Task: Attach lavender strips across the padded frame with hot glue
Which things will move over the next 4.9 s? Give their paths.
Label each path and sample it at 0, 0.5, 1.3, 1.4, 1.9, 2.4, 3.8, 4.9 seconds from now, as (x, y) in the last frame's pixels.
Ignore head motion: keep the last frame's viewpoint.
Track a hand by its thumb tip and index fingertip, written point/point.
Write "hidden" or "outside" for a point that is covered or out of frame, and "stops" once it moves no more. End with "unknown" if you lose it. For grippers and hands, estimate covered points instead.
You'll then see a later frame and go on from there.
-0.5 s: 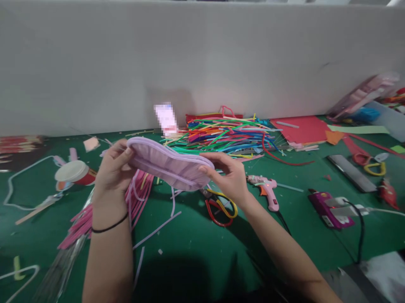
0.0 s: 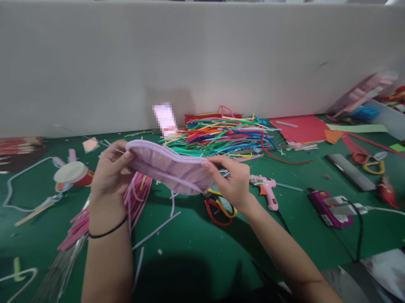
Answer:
lavender padded frame: (170, 167) (170, 165) (176, 176) (176, 180) (180, 192) (173, 202) (197, 190) (193, 190)
left hand: (135, 155)/(129, 151) (137, 151)/(130, 149) (133, 178)/(131, 173) (135, 181)/(135, 177) (151, 194)/(150, 188) (137, 198)/(71, 168) (195, 198)/(195, 176) (187, 186)/(190, 177)
right hand: (204, 166)/(201, 163) (203, 169)/(197, 159) (208, 172)/(204, 166) (205, 175)/(201, 168) (199, 184)/(196, 181) (200, 193)/(196, 189) (198, 191)/(196, 188) (203, 188)/(195, 180)

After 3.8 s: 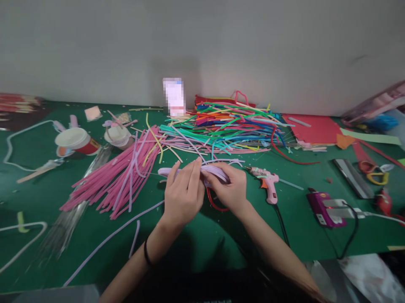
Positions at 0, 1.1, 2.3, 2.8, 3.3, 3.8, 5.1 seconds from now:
lavender padded frame: (204, 173) (203, 171) (199, 171) (199, 174) (196, 182) (199, 196) (186, 205)
left hand: (199, 180)/(205, 158) (196, 165)/(201, 156) (200, 157)/(198, 154) (192, 177)/(190, 163) (196, 183)/(197, 176) (203, 172)/(209, 154) (186, 185)/(182, 167)
right hand: (205, 173)/(203, 170) (213, 170)/(206, 161) (201, 180)/(206, 157) (212, 175)/(210, 170) (221, 168)/(216, 161) (205, 159)/(197, 151) (180, 193)/(186, 190)

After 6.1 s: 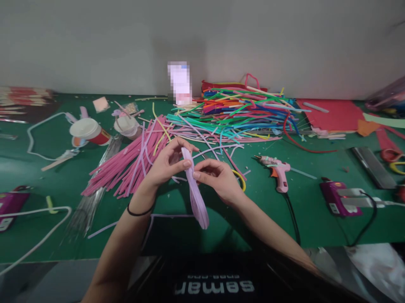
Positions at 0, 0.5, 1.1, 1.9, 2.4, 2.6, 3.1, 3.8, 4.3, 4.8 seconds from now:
lavender padded frame: (196, 189) (196, 190) (195, 191) (195, 190) (197, 191) (197, 192) (197, 190) (191, 186) (203, 182) (204, 180)
left hand: (192, 165)/(190, 152) (191, 169)/(194, 151) (193, 178)/(194, 157) (193, 178)/(195, 156) (194, 178)/(194, 157) (194, 179)/(193, 158) (194, 178)/(193, 158) (199, 185)/(198, 167) (211, 174)/(212, 167) (212, 177)/(215, 158)
right hand: (192, 176)/(194, 171) (193, 176)/(195, 173) (191, 178)/(194, 177) (194, 177)/(194, 175) (192, 177)/(194, 176) (192, 178)/(196, 177) (193, 177)/(195, 176) (196, 195)/(194, 176) (208, 174)/(206, 170) (207, 173)/(207, 173)

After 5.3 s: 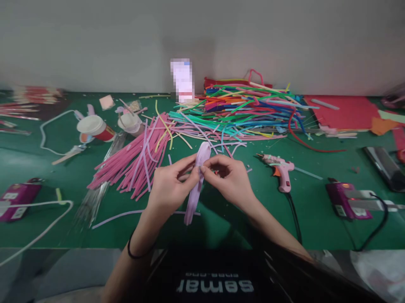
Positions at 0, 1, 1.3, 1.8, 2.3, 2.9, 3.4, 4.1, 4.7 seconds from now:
lavender padded frame: (197, 182) (192, 179) (192, 178) (195, 168) (203, 164) (212, 159) stops
pink hot glue gun: (282, 167) (282, 167) (281, 166) (286, 163) (288, 158) (267, 152) (269, 148) (270, 146) (263, 149)
left hand: (201, 171)/(200, 155) (195, 169)/(195, 151) (195, 170)/(195, 150) (194, 165)/(191, 158) (200, 166)/(196, 170) (211, 164)/(205, 169) stops
right hand: (201, 171)/(202, 171) (262, 167)/(265, 167) (280, 178)/(301, 184) (286, 174)/(285, 176) (262, 168)/(279, 166) (256, 163)/(271, 160) (260, 157)/(278, 147) (261, 158)/(277, 148) (256, 161)/(271, 149)

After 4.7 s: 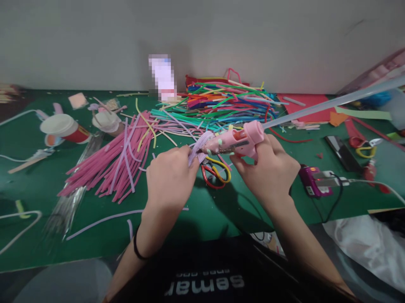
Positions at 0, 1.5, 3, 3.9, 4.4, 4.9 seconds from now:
lavender padded frame: (198, 151) (199, 157) (192, 163) (188, 163) (185, 157) (185, 161)
pink hot glue gun: (240, 139) (263, 150) (258, 156) stops
left hand: (196, 156)/(189, 162) (197, 160)/(196, 160) (189, 167)/(191, 164) (185, 165)/(187, 166) (184, 163)/(182, 152) (183, 160)/(186, 161)
right hand: (235, 151)/(248, 139) (258, 157)/(265, 159) (194, 166)/(191, 163) (189, 164)/(188, 163) (189, 160)/(191, 152) (182, 159)/(185, 156)

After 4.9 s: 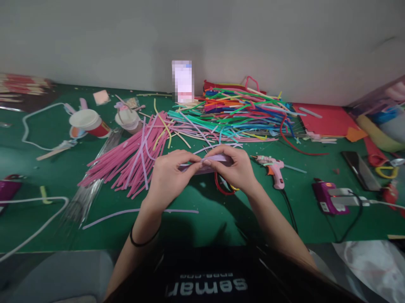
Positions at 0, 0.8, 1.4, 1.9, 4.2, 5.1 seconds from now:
lavender padded frame: (204, 164) (195, 163) (190, 143) (201, 144) (194, 146) (192, 158)
left hand: (202, 163)/(204, 164) (188, 171)/(187, 169) (177, 156)/(179, 153) (186, 160)/(191, 151) (177, 155)/(171, 162) (180, 162)/(186, 157)
right hand: (203, 162)/(204, 160) (199, 163)/(201, 155) (222, 143)/(241, 112) (215, 139)/(223, 116) (227, 144)/(226, 138) (206, 166)/(199, 153)

